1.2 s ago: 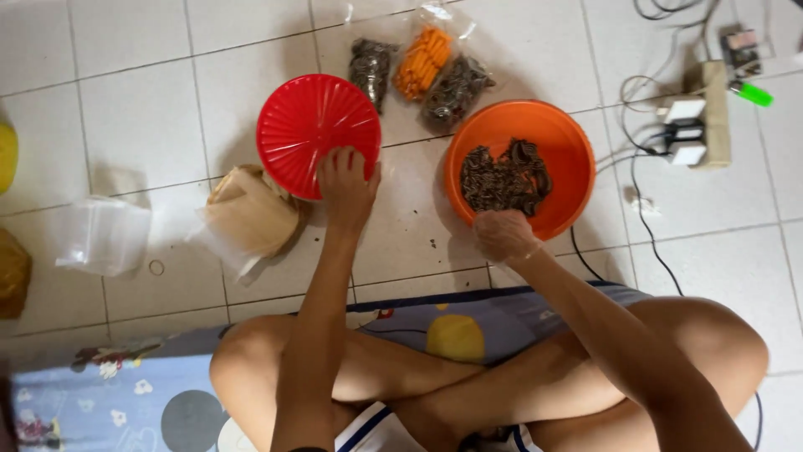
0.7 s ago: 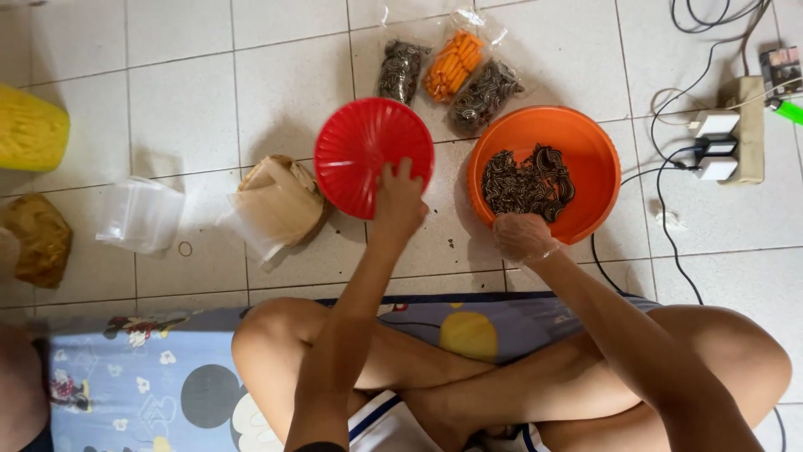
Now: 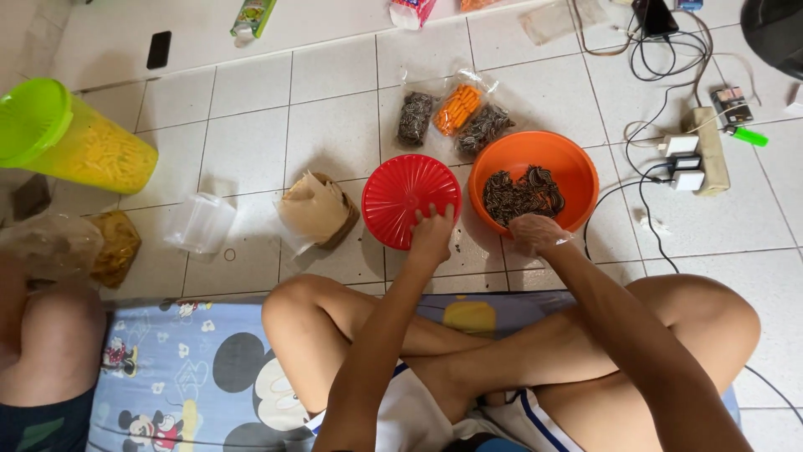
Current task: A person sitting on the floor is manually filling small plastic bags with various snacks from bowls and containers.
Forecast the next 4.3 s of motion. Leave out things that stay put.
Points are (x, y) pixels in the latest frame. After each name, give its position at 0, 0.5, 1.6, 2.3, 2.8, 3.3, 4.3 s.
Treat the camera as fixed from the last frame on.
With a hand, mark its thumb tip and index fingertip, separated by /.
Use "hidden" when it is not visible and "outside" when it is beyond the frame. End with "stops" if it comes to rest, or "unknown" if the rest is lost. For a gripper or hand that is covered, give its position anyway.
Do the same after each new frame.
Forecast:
red ribbed round lid: (410, 202) (405, 207) (525, 206) (511, 166) stops
clear round tub of orange snack sticks: (414, 216) (410, 223) (407, 212) (407, 212) (407, 212) (415, 221) (426, 227)
left hand: (438, 253)/(448, 211) (437, 251)/(438, 220) (352, 223)/(345, 215) (326, 187)/(313, 201) (348, 178)/(326, 175) (385, 194)/(385, 208) (397, 201)/(400, 218)
right hand: (515, 245)/(516, 238) (511, 264)/(501, 241) (536, 201)/(593, 175) (485, 232)/(494, 227) (389, 251)/(392, 196) (387, 257)/(395, 205) (429, 233)/(444, 210)

